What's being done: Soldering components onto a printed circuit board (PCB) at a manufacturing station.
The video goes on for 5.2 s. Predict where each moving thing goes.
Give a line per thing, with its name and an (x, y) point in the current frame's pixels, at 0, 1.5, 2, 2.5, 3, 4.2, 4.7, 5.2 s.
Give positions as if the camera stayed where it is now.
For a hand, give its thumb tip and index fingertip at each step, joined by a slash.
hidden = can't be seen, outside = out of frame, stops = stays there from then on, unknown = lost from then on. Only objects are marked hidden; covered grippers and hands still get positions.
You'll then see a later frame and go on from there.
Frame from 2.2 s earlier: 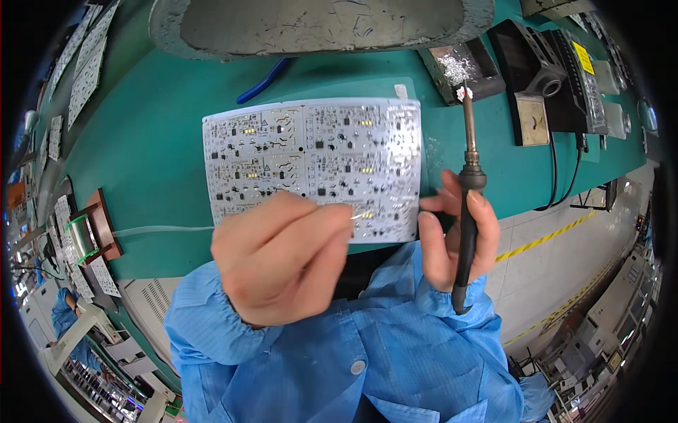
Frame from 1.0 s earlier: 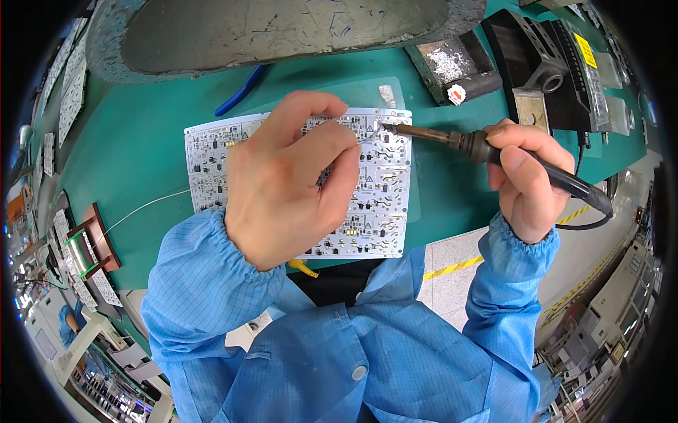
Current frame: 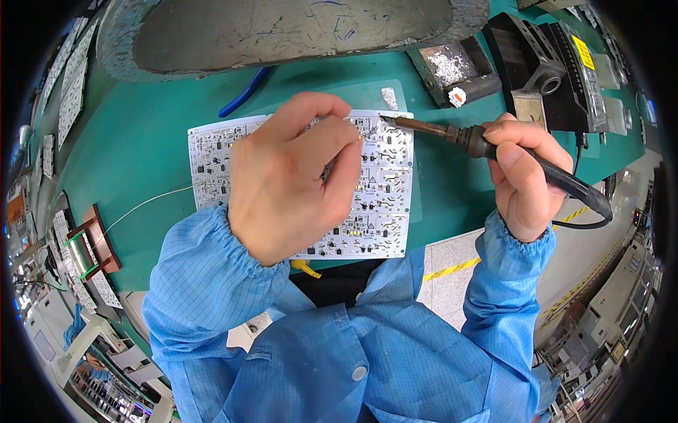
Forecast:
soldering iron with black handle: (487, 145) (464, 219) (519, 186) (487, 156) (498, 193) (495, 216) (497, 215) (503, 211)
white circuit board panel: (302, 185) (302, 185) (302, 185) (302, 185) (283, 193) (315, 288) (327, 300) (347, 303)
thin silver solder wire: (165, 195) (168, 200) (155, 242) (143, 274) stops
left hand: (344, 148)/(344, 139) (362, 152)/(366, 145) (284, 181)/(288, 174) (165, 202)/(171, 185) (200, 225)/(165, 216) (203, 286)/(174, 297) (242, 322)/(197, 337) (270, 351)/(228, 361)
right hand: (505, 149)/(490, 132) (454, 230)/(461, 215) (500, 220)/(516, 181) (467, 166)/(488, 129) (420, 219)/(506, 173) (461, 277)/(506, 202) (478, 273)/(507, 202) (492, 258)/(512, 198)

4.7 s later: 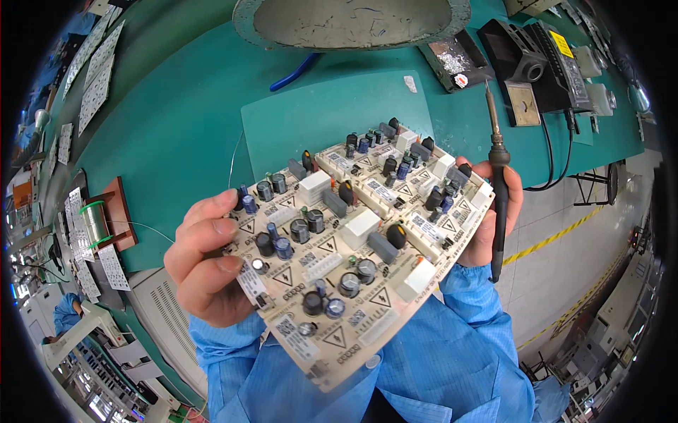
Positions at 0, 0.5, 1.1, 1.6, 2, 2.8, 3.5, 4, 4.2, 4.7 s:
soldering iron with black handle: (499, 171) (504, 170) (521, 165) (518, 163) (518, 162) (508, 163) (501, 161) (486, 163) (487, 167) (493, 174)
white circuit board panel: (358, 235) (376, 238) (403, 219) (400, 211) (384, 207) (345, 192) (318, 200) (316, 206) (314, 209) (310, 211)
left hand: (275, 252)/(227, 260) (303, 274)/(261, 274) (333, 236)/(260, 278) (328, 207)/(243, 262) (305, 209)/(217, 252) (320, 205)/(217, 174) (287, 195)/(207, 185) (271, 192)/(202, 180) (265, 190)/(204, 179) (241, 184)/(199, 174)
right hand: (489, 221)/(507, 164) (500, 209)/(510, 162) (514, 187)/(525, 152) (511, 184)/(523, 151) (506, 187)/(522, 152) (481, 196)/(513, 155) (475, 202)/(503, 153) (463, 206)/(488, 158) (462, 212)/(490, 160) (428, 220)/(495, 174)

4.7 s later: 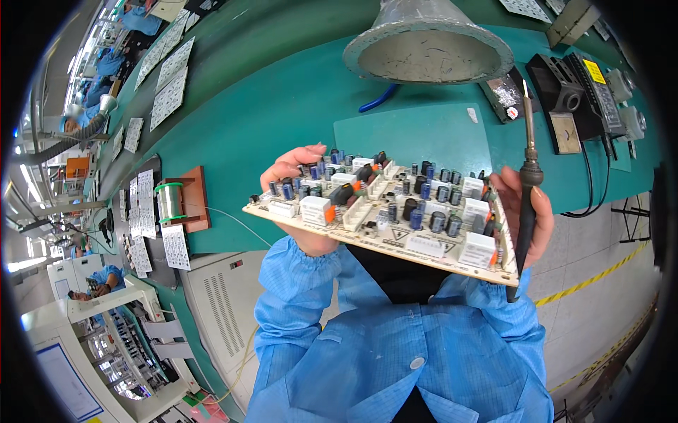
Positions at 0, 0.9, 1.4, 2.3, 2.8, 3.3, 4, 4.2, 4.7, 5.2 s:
soldering iron with black handle: (531, 188) (532, 190) (526, 189) (509, 181) (514, 218) (487, 204) (482, 182) (466, 205) (465, 193) (442, 226)
white circuit board panel: (387, 211) (239, 67) (234, 54) stops
white circuit board panel: hidden outside outside outside (231, 186) (401, 189) (411, 168) stops
thin silver solder wire: (242, 224) (242, 224) (242, 224) (242, 224) (242, 224) (242, 224) (250, 228) (275, 237) (265, 236) (263, 235)
left hand: (331, 183)/(294, 172) (256, 62)/(218, 63) (283, 44)/(254, 30) (282, 0)/(280, 2) (126, 250)/(126, 238) (337, 164)/(340, 156) (334, 220)/(336, 216) (404, 269)/(403, 261) (373, 234)/(368, 235) (377, 221)/(372, 222)
right hand: (480, 227)/(532, 188) (511, 201)/(538, 178) (496, 211)/(531, 185) (478, 205)/(517, 180) (466, 252)/(521, 219) (459, 239)/(479, 209) (460, 219)/(475, 179) (450, 260)/(473, 215) (470, 248)/(474, 198) (446, 244)/(453, 228)

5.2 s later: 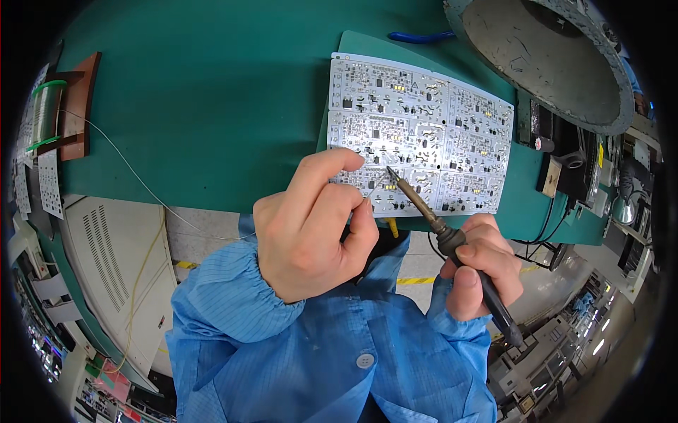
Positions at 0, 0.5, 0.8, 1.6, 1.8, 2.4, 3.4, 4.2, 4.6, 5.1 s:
soldering iron with black handle: (453, 245) (454, 248) (487, 245) (537, 188) (542, 188) (533, 190) (519, 195) stops
white circuit board panel: (424, 140) (424, 140) (424, 140) (424, 140) (424, 140) (424, 140) (426, 147) (440, 146) (447, 143) (456, 147)
thin silver solder wire: (159, 201) (158, 199) (148, 200) (140, 192) (138, 187) (132, 181) (135, 178) (131, 167) (132, 163) (137, 159)
left hand: (351, 201)/(349, 203) (346, 200)/(346, 200) (304, 179)/(298, 178) (286, 142)/(290, 126) (287, 131)/(296, 114) (294, 134)/(285, 146) (273, 141)/(285, 130) (276, 140)/(275, 162) (270, 152)/(284, 147) (270, 145)/(279, 144)
right hand: (459, 275)/(464, 251) (466, 278)/(466, 250) (500, 275)/(500, 244) (540, 193)/(550, 174) (535, 195)/(548, 178) (516, 197)/(539, 179) (485, 198)/(525, 182) (491, 201)/(527, 186) stops

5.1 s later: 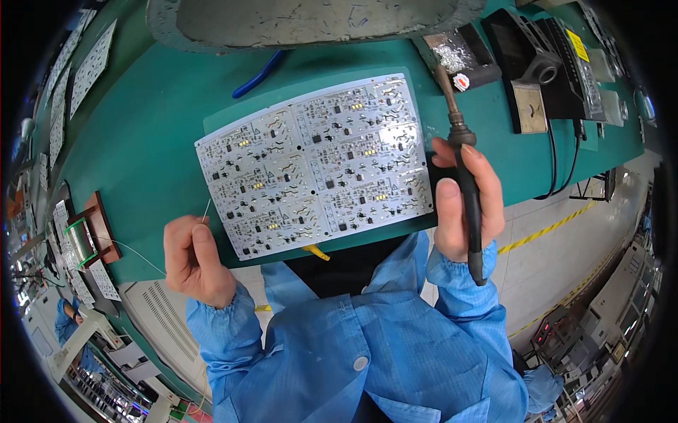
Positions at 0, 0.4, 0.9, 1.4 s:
soldering iron with black handle: (464, 153) (470, 175) (485, 159) (490, 139)
thin silver solder wire: (143, 257) (152, 259) (160, 199) (160, 200)
left hand: (197, 228)/(203, 225) (294, 201)/(291, 197) (364, 131)/(367, 127) (359, 133)/(366, 128)
right hand: (433, 182)/(463, 145) (444, 210)/(468, 167) (490, 171)/(492, 150) (506, 144)/(492, 125)

